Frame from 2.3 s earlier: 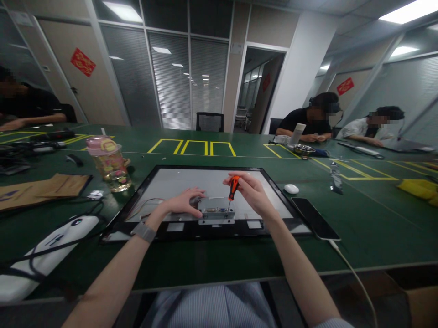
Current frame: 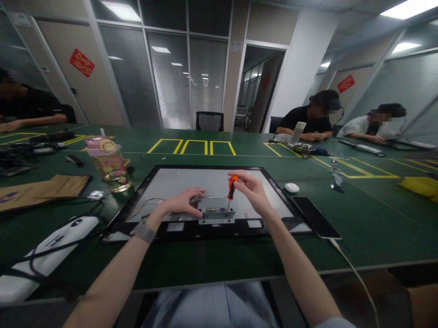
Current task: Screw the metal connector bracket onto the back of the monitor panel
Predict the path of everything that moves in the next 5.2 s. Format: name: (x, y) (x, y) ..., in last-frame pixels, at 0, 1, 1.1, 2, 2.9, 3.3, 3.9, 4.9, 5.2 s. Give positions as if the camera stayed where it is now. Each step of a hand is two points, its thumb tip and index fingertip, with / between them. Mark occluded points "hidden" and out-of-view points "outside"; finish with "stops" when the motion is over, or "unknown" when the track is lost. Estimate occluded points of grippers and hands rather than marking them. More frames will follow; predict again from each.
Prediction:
right hand: (235, 183)/(229, 176) (235, 185)/(231, 183) (238, 180)/(231, 179) (237, 179)/(233, 179) (237, 180)/(233, 179) (242, 176)/(233, 175) (238, 179)/(233, 175) stops

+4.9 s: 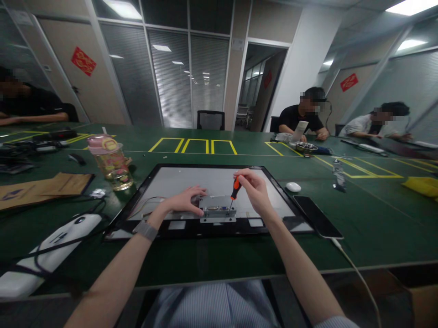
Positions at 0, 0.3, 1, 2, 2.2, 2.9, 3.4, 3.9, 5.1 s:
orange and black screwdriver: (235, 192) (235, 192) (235, 192) (235, 191) (233, 192) (236, 193) (234, 192) (233, 191) (221, 193)
right hand: (240, 177)/(235, 175) (238, 178)/(234, 177) (238, 179)/(234, 178) (241, 175)/(233, 175) (241, 177)/(232, 177) (236, 179)/(235, 179) (236, 180)/(233, 179) (234, 181)/(231, 174) (225, 188)/(228, 176)

